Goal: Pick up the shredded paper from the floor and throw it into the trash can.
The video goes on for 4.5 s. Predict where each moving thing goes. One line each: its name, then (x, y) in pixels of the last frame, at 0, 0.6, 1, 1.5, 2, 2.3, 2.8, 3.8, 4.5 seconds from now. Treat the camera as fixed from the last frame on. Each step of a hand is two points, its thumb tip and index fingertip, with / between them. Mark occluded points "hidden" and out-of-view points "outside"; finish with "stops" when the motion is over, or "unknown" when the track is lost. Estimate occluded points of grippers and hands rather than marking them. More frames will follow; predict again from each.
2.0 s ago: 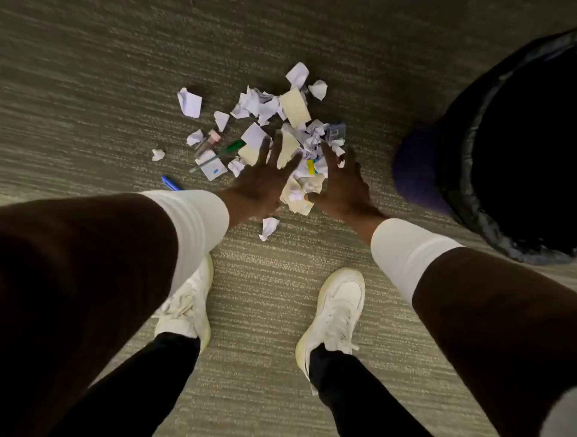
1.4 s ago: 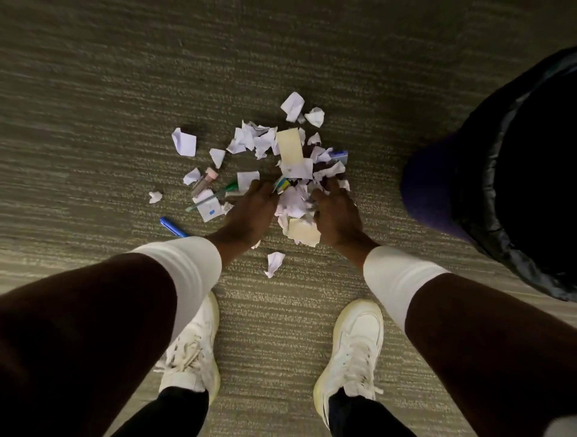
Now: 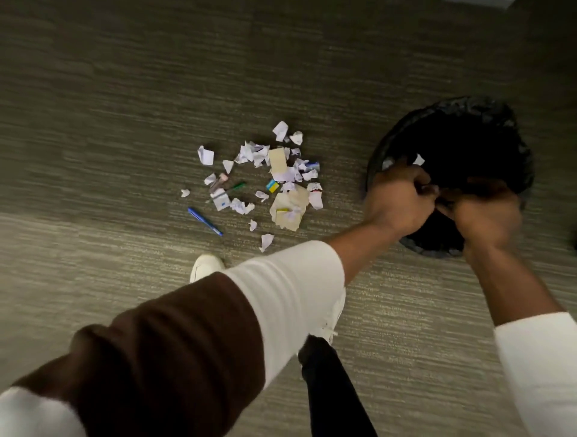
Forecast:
bunch of beige, white and yellow paper scraps: (288, 208) (288, 208) (288, 208) (277, 223) (305, 209) (395, 201) (407, 187) hidden hidden
left hand: (429, 187)/(425, 183) (275, 235)/(246, 202) (266, 245)/(255, 200) (249, 234)/(259, 219) (283, 209)/(282, 196) (366, 201)/(366, 186) (371, 206)/(368, 199) (207, 219)/(201, 215) (264, 184)/(270, 145)
right hand: (441, 192)/(456, 183) (282, 221)/(302, 192) (278, 226)/(285, 180) (291, 222)/(285, 207) (310, 221)/(320, 209) (396, 212)/(406, 208) (431, 204)/(447, 196) (258, 229)/(285, 210) (273, 201)/(289, 158)

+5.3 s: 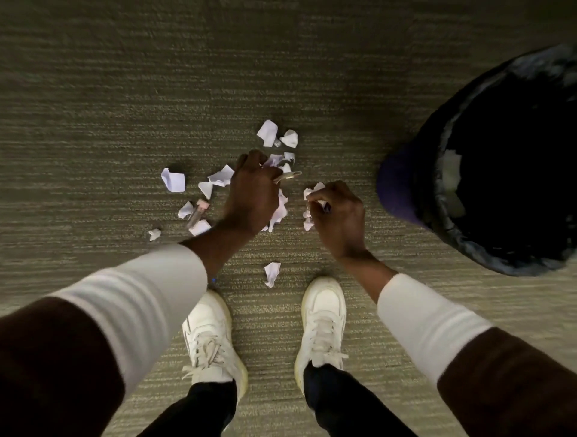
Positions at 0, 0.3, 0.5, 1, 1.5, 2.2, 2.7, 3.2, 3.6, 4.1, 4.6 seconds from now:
bunch of white paper scraps with beige card: (287, 180) (460, 161) outside (501, 165) hidden hidden hidden hidden hidden hidden hidden
bunch of white paper scraps: hidden (277, 209) (277, 209) (277, 209) (277, 209) (284, 212) (354, 221) outside (497, 178) hidden hidden
left hand: (268, 184)/(274, 181) (430, 169)/(433, 156) (552, 189)/(544, 159) (421, 184)/(423, 177) (270, 237)/(266, 189) (269, 222)/(271, 224) (325, 221)/(334, 205) (557, 194)/(563, 146) (470, 177)/(449, 166) (256, 190)/(240, 170) (264, 179)/(249, 156)
right hand: (319, 204)/(313, 202) (456, 204)/(452, 194) (564, 203)/(559, 185) (472, 212)/(464, 203) (310, 232)/(317, 193) (308, 218)/(300, 206) (363, 226)/(363, 220) outside (549, 181)/(543, 165) (301, 177)/(301, 140) (281, 185)/(255, 135)

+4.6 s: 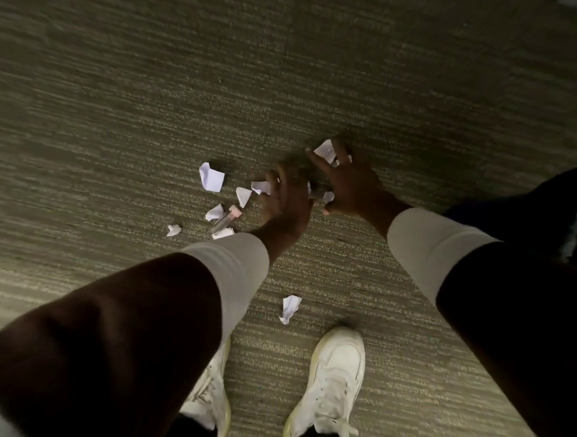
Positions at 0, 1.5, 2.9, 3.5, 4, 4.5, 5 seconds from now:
bunch of white paper scraps: (326, 155) outside hidden hidden hidden hidden hidden
bunch of white paper scraps: (212, 178) (212, 178) (212, 178) (223, 181) (214, 193) (276, 214) (447, 296)
left hand: (309, 201)/(299, 171) outside (175, 243)/(176, 210) (181, 217)/(190, 212) (199, 223)/(210, 211) (181, 232)/(187, 227) (347, 297)/(351, 289)
right hand: (326, 211)/(312, 151) outside (252, 201)/(211, 174) (246, 198)/(239, 185) (226, 193)/(223, 187) (286, 220)/(285, 219) (443, 307)/(446, 294)

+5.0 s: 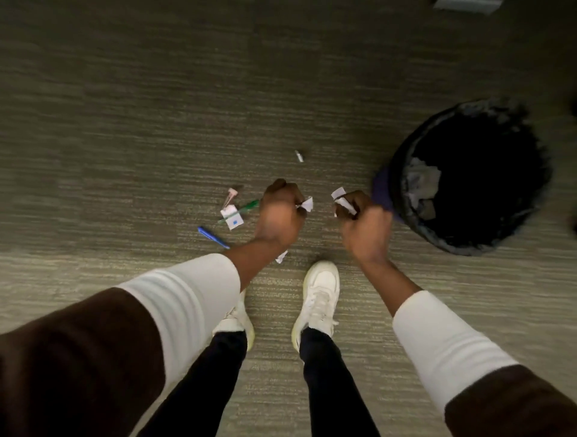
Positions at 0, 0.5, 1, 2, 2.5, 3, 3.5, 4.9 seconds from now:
bunch of white paper scraps: (338, 200) (453, 190) (433, 180) hidden hidden hidden hidden hidden
white paper slip with blue mark: (232, 217) (232, 217) (232, 217) (232, 217) (234, 215) (267, 230) (260, 198) (307, 224)
crumpled white paper scrap: (281, 257) (281, 257) (281, 257) (281, 257) (284, 236) (314, 165) hidden (337, 234)
tiny white paper scrap: (299, 156) (299, 156) (299, 156) (299, 156) (299, 156) (299, 156) (294, 146) (336, 218)
left hand: (296, 213)/(297, 209) (432, 189)/(427, 188) (358, 200)/(358, 205) (241, 223)/(241, 224) (233, 222)/(232, 219) (258, 234)/(257, 235) (250, 203)/(250, 201) (297, 226)/(295, 221)
right hand: (341, 208)/(341, 201) (449, 195)/(457, 194) (404, 210)/(401, 199) (274, 263)/(268, 245) (285, 240)/(283, 240) (314, 162)/(313, 161) (299, 152)/(303, 149) (343, 228)/(338, 227)

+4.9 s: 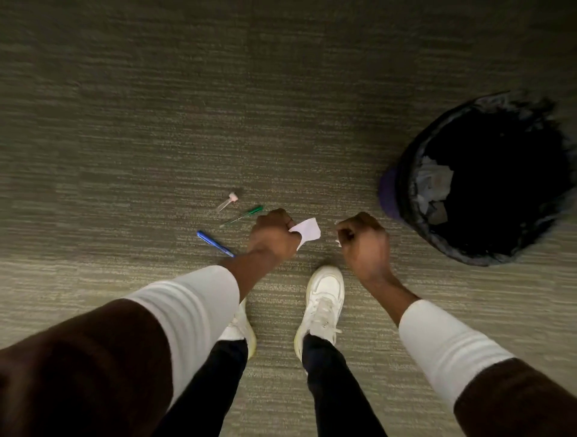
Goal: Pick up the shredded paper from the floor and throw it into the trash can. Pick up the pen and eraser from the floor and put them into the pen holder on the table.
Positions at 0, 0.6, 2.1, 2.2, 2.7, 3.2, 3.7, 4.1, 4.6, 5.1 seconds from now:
blue pen: (215, 244) (215, 244) (215, 244) (215, 244) (206, 242) (238, 234) (259, 210) (260, 209) (285, 220) (319, 246)
green pen: (243, 215) (243, 215) (243, 215) (243, 215) (243, 215) (243, 215) (243, 216) (252, 223) (269, 228) (308, 240)
pink-capped tube eraser: (227, 202) (227, 202) (227, 202) (227, 202) (227, 202) (231, 198) (230, 195) (214, 192) (227, 196) (245, 200)
white paper slip with blue mark: (307, 231) (447, 217) hidden hidden hidden hidden hidden hidden hidden hidden
crumpled white paper scrap: (339, 241) (461, 240) hidden hidden hidden hidden hidden hidden hidden hidden
tiny white paper scrap: (338, 224) (463, 227) hidden hidden hidden hidden hidden hidden hidden hidden
left hand: (296, 234)/(294, 228) (430, 223)/(421, 211) (213, 248)/(206, 243) (205, 237)/(201, 234) (213, 210)/(211, 202) (222, 209)/(218, 196) (226, 201)/(225, 191) (217, 199)/(207, 200) (232, 206)/(219, 210) (251, 220)/(233, 222)
right hand: (346, 235)/(340, 234) (474, 224)/(477, 221) (249, 251)/(248, 249) (237, 250)/(239, 248) (221, 243)/(216, 236) (243, 244)/(246, 239) (244, 207)/(257, 219) (257, 215)/(262, 219) (286, 227)/(290, 229) (311, 249)/(314, 254)

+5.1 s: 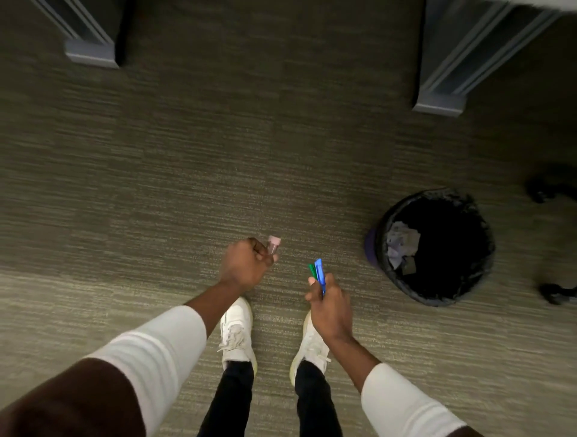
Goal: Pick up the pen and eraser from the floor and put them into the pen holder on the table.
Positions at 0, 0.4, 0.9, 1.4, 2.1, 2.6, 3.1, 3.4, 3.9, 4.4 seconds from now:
blue pen: (321, 277) (373, 248) (508, 168) hidden hidden hidden hidden hidden hidden hidden
green pen: (314, 273) (363, 245) (492, 166) hidden hidden hidden hidden hidden hidden hidden
pink-capped tube eraser: (273, 244) (273, 234) (296, 198) hidden hidden hidden hidden hidden hidden hidden
left hand: (277, 258)/(266, 258) (279, 253)/(262, 260) (305, 230)/(275, 236) unknown
right hand: (315, 279)/(317, 283) (357, 252)/(364, 259) (464, 180)/(465, 204) unknown

